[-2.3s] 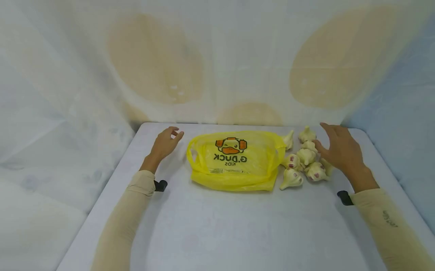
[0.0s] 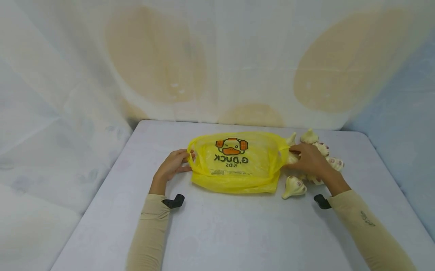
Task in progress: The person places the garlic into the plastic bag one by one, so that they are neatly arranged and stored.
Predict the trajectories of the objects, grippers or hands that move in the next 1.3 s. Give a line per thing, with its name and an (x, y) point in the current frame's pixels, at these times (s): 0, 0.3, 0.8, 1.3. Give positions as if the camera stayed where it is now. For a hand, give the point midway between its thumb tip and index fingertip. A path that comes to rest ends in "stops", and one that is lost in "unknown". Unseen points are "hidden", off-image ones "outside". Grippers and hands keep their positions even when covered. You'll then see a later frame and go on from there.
white garlic bulb: (293, 157) (295, 156) (302, 142) (260, 129)
right hand: (287, 159) (292, 156) (301, 141) (260, 128)

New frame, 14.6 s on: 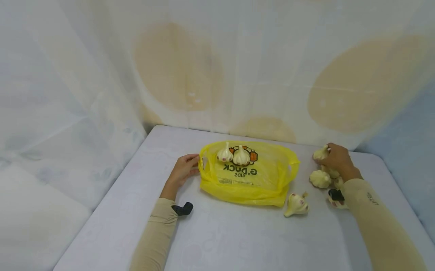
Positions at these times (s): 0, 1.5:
white garlic bulb: (321, 155) (288, 133)
right hand: (322, 154) (288, 132)

